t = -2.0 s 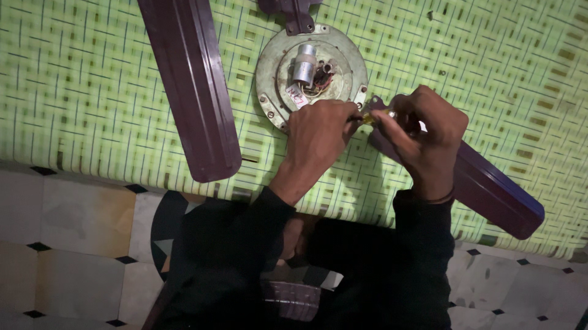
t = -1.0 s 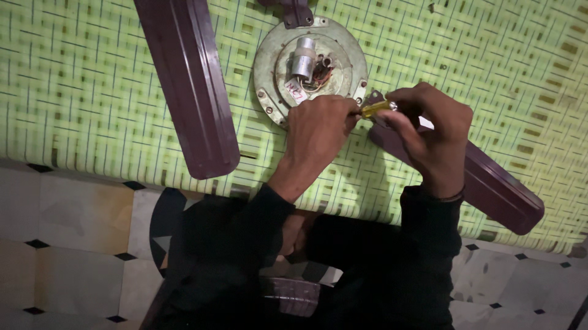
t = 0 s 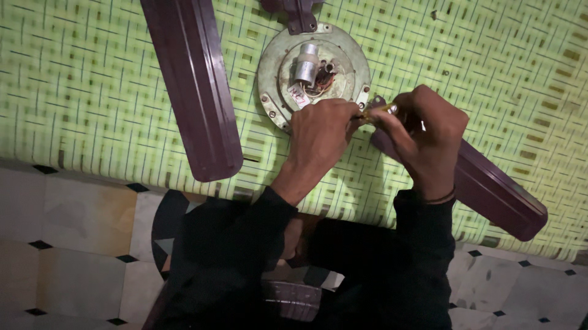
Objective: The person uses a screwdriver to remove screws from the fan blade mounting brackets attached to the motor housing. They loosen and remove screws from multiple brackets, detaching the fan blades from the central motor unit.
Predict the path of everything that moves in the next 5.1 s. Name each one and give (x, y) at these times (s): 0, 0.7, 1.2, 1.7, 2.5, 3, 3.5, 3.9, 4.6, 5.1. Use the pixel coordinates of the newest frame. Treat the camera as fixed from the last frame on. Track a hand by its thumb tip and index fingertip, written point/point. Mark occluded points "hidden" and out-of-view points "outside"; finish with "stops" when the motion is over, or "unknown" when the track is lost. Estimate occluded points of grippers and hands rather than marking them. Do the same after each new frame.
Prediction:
right hand: (371, 108)/(394, 111) (373, 110)/(382, 98) (378, 112)/(381, 94) (371, 118)/(389, 108) (381, 119)/(375, 97) (372, 117)/(382, 103) (372, 121)/(380, 89) (369, 120)/(383, 105) (371, 125)/(378, 92) (371, 121)/(385, 102)

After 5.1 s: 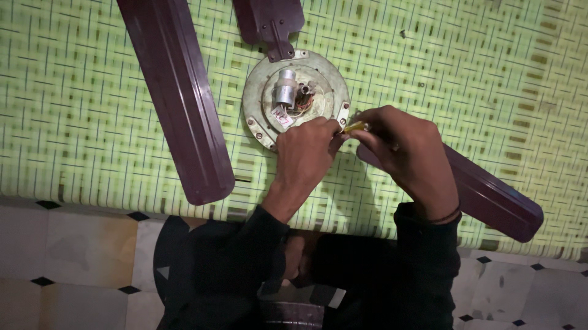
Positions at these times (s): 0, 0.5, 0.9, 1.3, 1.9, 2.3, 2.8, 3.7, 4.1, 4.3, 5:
yellow-handled screwdriver: (355, 127) (352, 127) (351, 129) (353, 130) (354, 132) (357, 132) (358, 129) (359, 131) stops
right hand: (351, 138)/(363, 120) (349, 140)/(358, 114) (359, 145)/(352, 118) (359, 139)/(355, 120) (349, 143)/(365, 125) (347, 140)/(367, 131) (343, 138)/(368, 133) (352, 137)/(375, 130) (355, 140)/(373, 114) (360, 146)/(364, 115) (359, 139)/(390, 137)

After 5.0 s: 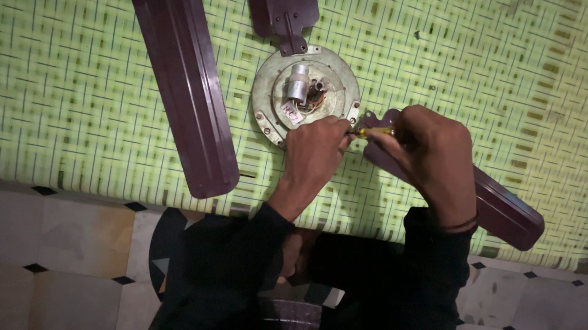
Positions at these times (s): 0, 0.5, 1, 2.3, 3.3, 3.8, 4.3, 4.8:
right hand: (370, 138)/(403, 137) (361, 137)/(394, 144) (370, 150)/(368, 123) (379, 136)/(377, 116) (371, 139)/(376, 119) (367, 134)/(386, 127) (361, 140)/(388, 135) (378, 139)/(378, 119)

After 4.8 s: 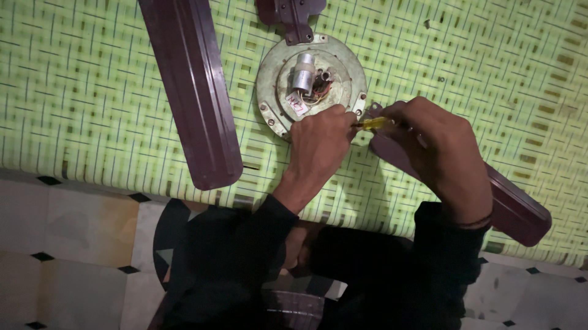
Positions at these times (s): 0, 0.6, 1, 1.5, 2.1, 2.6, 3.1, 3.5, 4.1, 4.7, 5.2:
left hand: (351, 125)/(348, 128) (357, 129)/(350, 128) (359, 128)/(349, 127) (364, 133)/(353, 125) (359, 126)/(349, 125) (351, 129)/(350, 125) (358, 126)/(352, 122) (364, 126)/(353, 124) (358, 126)/(352, 125) (366, 129)/(352, 130) (364, 127)/(353, 127)
right hand: (383, 134)/(384, 114) (370, 134)/(389, 121) (380, 134)/(376, 109) (364, 129)/(390, 117) (377, 131)/(372, 106) (369, 129)/(392, 116) (375, 131)/(377, 108) (368, 127)/(388, 119) (377, 131)/(378, 108) (371, 131)/(391, 114) (378, 129)/(385, 110)

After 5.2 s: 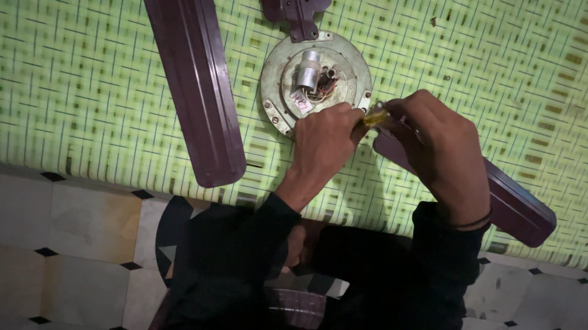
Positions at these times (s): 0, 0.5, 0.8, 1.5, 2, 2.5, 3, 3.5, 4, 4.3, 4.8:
left hand: (368, 125)/(357, 125) (371, 130)/(360, 124) (370, 128)/(360, 121) (372, 129)/(361, 123) (373, 133)/(364, 119) (372, 132)/(358, 124) (371, 127)/(360, 123) (371, 138)/(359, 120) (368, 127)/(358, 122) (366, 125)/(359, 122) (375, 129)/(364, 122)
right hand: (383, 127)/(391, 109) (372, 133)/(394, 119) (381, 130)/(384, 108) (370, 137)/(391, 126) (371, 142)/(372, 114) (373, 130)/(398, 126) (380, 134)/(386, 112) (374, 129)/(402, 128) (374, 127)/(396, 109) (380, 130)/(383, 108) (371, 126)/(399, 125)

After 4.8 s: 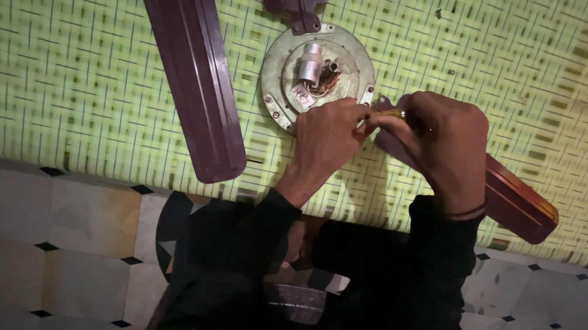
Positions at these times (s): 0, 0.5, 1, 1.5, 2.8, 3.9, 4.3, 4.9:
left hand: (379, 124)/(367, 117) (376, 123)/(364, 116) (378, 123)/(367, 112) (380, 126)/(370, 115) (373, 123)/(366, 121) (365, 126)/(367, 120) (368, 125)/(362, 124) (361, 125)/(360, 129)
right hand: (375, 120)/(404, 120) (390, 120)/(389, 100) (380, 116)/(407, 114) (389, 111)/(415, 121) (390, 126)/(393, 111) (395, 118)/(397, 106) (389, 123)/(399, 110) (381, 134)/(397, 121)

